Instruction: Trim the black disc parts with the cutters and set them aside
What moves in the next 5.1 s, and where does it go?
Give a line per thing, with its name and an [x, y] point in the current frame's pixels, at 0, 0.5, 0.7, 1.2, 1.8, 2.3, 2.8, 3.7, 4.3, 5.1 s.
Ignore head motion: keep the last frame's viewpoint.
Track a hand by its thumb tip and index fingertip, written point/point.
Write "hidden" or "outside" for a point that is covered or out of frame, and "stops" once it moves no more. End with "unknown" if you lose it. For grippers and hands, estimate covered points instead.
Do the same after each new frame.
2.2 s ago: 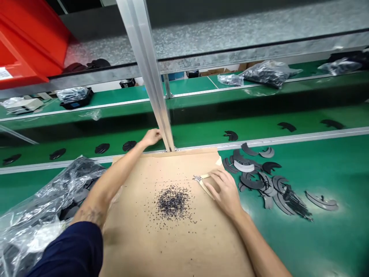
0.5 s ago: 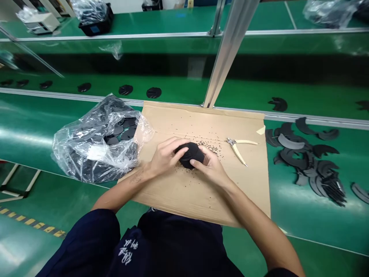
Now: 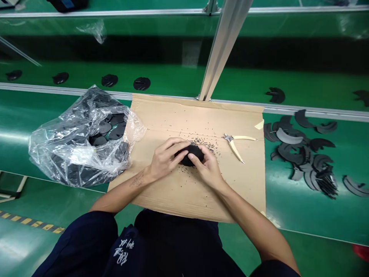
cream-handled cutters: [236, 144] [236, 144] [236, 144] [236, 144] [236, 144] [236, 144] [236, 144] [234, 141] [205, 163] [212, 157]
black plastic disc: [189, 154] [185, 157] [183, 158] [183, 162] [185, 164] [181, 170] [187, 168] [174, 161] [176, 159] [175, 154]
black crescent plastic part: [195, 158] [192, 158] [190, 159] [189, 163] [189, 165] [186, 169] [191, 169] [178, 161] [178, 160] [178, 155]
left hand: [186, 151]/[190, 142] [189, 160]/[190, 150] [189, 162]/[191, 150] [189, 166]/[193, 153] [188, 166]/[192, 157] [181, 168]/[191, 167] [183, 172]/[195, 169] [180, 161]/[183, 154] [183, 164]/[186, 154] [184, 158]/[185, 151]
right hand: [188, 152]/[190, 152] [188, 159]/[187, 152] [190, 159]/[186, 155] [190, 164]/[184, 157] [189, 166]/[183, 157] [187, 171]/[181, 167] [189, 172]/[188, 168] [232, 145]/[231, 138] [204, 169]/[202, 151] [208, 163]/[209, 150]

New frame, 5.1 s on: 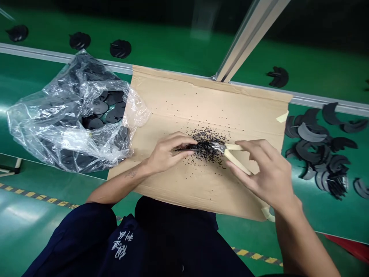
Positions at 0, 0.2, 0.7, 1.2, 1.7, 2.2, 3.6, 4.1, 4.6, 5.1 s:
cream-handled cutters: [230, 154] [219, 161] [227, 160] [221, 162] [217, 163] [255, 155] [250, 158] stops
black plastic disc: [186, 148] [193, 151] [189, 155] [193, 163] [192, 164] [165, 106] [120, 42] stops
black plastic disc: hidden hidden hidden hidden hidden hidden hidden [108, 107] [182, 137] [192, 150]
black crescent plastic part: [190, 148] [197, 152] [193, 155] [196, 165] [196, 166] [168, 106] [120, 42] stops
black crescent plastic part: [279, 76] [279, 76] [279, 76] [279, 76] [279, 76] [279, 76] hidden [233, 152] [201, 162] [203, 161]
left hand: [196, 152]/[198, 144] [195, 154]/[192, 147] [195, 157]/[200, 149] [196, 161]/[201, 155] [193, 161]/[199, 154] [157, 101]/[170, 98] [124, 105]/[128, 102] [102, 107]/[104, 106] [180, 129]/[184, 124] [195, 146]/[195, 137]
right hand: [224, 160]/[227, 145] [222, 169]/[214, 153] [220, 168]/[224, 148] [218, 167]/[221, 148] [219, 164]/[217, 149] [250, 160]/[257, 143] unknown

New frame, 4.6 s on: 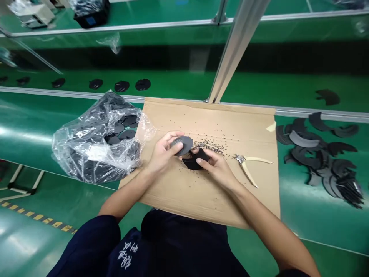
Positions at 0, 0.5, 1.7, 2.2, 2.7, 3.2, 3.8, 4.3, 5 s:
cream-handled cutters: [249, 165] [249, 165] [249, 165] [249, 165] [249, 165] [249, 165] [240, 163] [213, 160] [215, 158]
black plastic disc: [182, 145] [191, 159] [193, 169] [194, 168] [192, 177] [195, 164] [191, 162] stops
black crescent plastic part: [195, 159] [197, 162] [196, 165] [197, 164] [194, 172] [199, 164] [195, 162] [192, 158] [193, 158]
left hand: [180, 139]/[183, 136] [194, 153]/[193, 146] [194, 165]/[198, 156] [197, 167]/[199, 157] [195, 167]/[197, 166] [192, 161]/[200, 156] [195, 159]/[197, 153] [192, 159]/[197, 152] [193, 159]/[197, 149]
right hand: [195, 158]/[191, 151] [194, 160]/[190, 154] [198, 165]/[193, 161] [196, 166]/[193, 163] [197, 167]/[195, 162] [202, 161]/[202, 161] [234, 165]/[230, 152] [209, 166]/[207, 147] [211, 161]/[211, 149]

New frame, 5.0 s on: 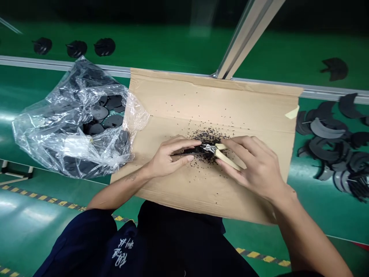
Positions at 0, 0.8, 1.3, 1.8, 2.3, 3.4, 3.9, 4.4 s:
cream-handled cutters: [222, 154] [212, 158] [215, 158] [210, 155] [238, 153] [257, 161] stops
black plastic disc: [191, 151] [182, 156] [189, 160] [188, 158] [180, 156] [110, 46] stops
black crescent plastic part: [195, 152] [186, 158] [192, 161] [191, 159] [183, 157] [110, 46] stops
black crescent plastic part: [336, 68] [336, 68] [336, 68] [336, 68] [336, 68] hidden hidden [339, 93]
left hand: [195, 156]/[201, 144] [190, 151]/[194, 142] [195, 159]/[201, 151] [193, 160]/[199, 151] [185, 159]/[190, 149] [108, 108]/[111, 98] [113, 119]/[117, 121] [79, 123]/[99, 107]
right hand: [217, 158]/[219, 142] [216, 165]/[203, 150] [213, 163]/[210, 146] [211, 159]/[207, 146] [235, 159]/[234, 141] unknown

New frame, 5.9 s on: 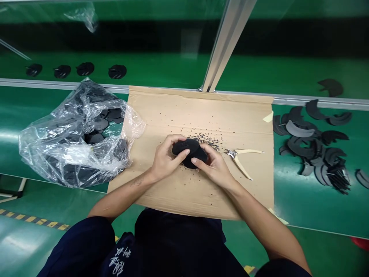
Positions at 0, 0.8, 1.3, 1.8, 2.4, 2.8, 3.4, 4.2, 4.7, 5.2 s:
black plastic disc: [186, 149] [188, 151] [189, 154] [191, 155] [191, 155] [190, 161] [190, 162] [190, 163] [184, 169] [184, 174]
black crescent plastic part: [197, 158] [195, 155] [196, 156] [195, 156] [195, 154] [190, 159] [191, 158] [192, 159] [187, 163] [184, 170]
left hand: [187, 148]/[185, 139] [188, 151]/[191, 138] [188, 153]/[195, 137] [188, 153]/[196, 138] [193, 157]/[192, 149] [192, 163]/[198, 150] [191, 163]/[197, 154] [192, 164]/[196, 158] [188, 162]/[194, 163] [192, 171]/[190, 171]
right hand: [191, 156]/[191, 147] [191, 153]/[194, 155] [190, 155]/[193, 155] [190, 156]/[193, 154] [193, 156]/[194, 154] [193, 161]/[191, 161] [191, 164]/[190, 163] [191, 164]/[189, 164] [189, 171]/[187, 169] [190, 174]/[187, 173]

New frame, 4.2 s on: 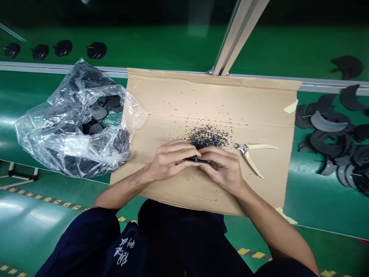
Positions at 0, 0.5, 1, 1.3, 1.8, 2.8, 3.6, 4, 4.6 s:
cream-handled cutters: [252, 154] [252, 154] [252, 154] [252, 154] [252, 154] [245, 159] [221, 155] [225, 154] [208, 170]
black plastic disc: [196, 159] [190, 166] [190, 172] [189, 180] [195, 156] [195, 154] stops
black crescent plastic part: [202, 161] [195, 166] [195, 172] [193, 178] [199, 158] [200, 155] [195, 154] [198, 154] [198, 153]
left hand: [199, 161]/[204, 155] [195, 160]/[202, 160] [198, 169]/[197, 168] [199, 175]/[196, 172] [192, 142]/[197, 138] [200, 156]/[205, 147] [198, 158]/[207, 149] [201, 157]/[209, 148] [197, 155]/[196, 147]
right hand: [197, 161]/[195, 161] [195, 170]/[193, 166] [197, 173]/[192, 170] [201, 175]/[199, 170] [202, 159]/[204, 160] [245, 162]/[236, 147] [221, 162]/[219, 149] [222, 159]/[223, 143] [203, 177]/[201, 157]

